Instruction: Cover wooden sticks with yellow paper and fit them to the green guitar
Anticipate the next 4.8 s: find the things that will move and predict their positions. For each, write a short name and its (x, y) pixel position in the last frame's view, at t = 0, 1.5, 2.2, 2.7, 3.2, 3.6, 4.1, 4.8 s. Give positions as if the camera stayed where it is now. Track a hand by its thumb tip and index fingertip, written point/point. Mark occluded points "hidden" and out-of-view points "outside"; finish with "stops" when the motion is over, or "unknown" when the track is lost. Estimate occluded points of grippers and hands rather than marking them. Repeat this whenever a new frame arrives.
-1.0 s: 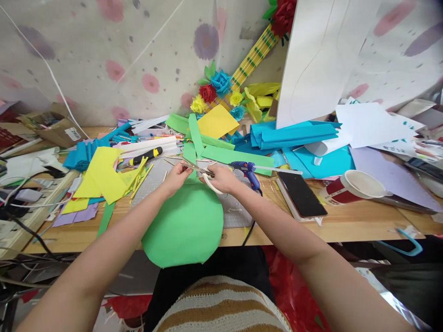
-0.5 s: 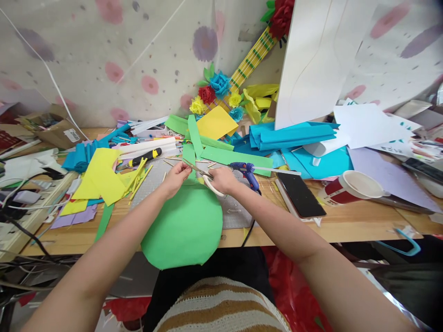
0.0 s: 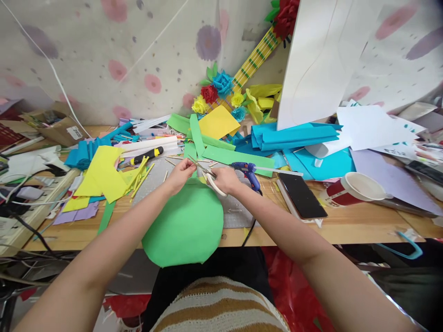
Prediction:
white-handled scissors: (210, 175) (216, 175) (219, 175) (218, 177) (221, 172) (211, 164) (209, 170) (207, 176)
short wooden stick: (193, 163) (196, 166) (190, 164) (195, 172) (199, 168) (202, 170) (193, 165) (195, 171)
right hand: (206, 178)/(212, 178) (213, 177)/(218, 181) (219, 177)/(222, 176) (219, 179)/(222, 177) (215, 175)/(220, 176) (202, 168)/(208, 168) (204, 176)/(212, 173) (201, 184)/(210, 177)

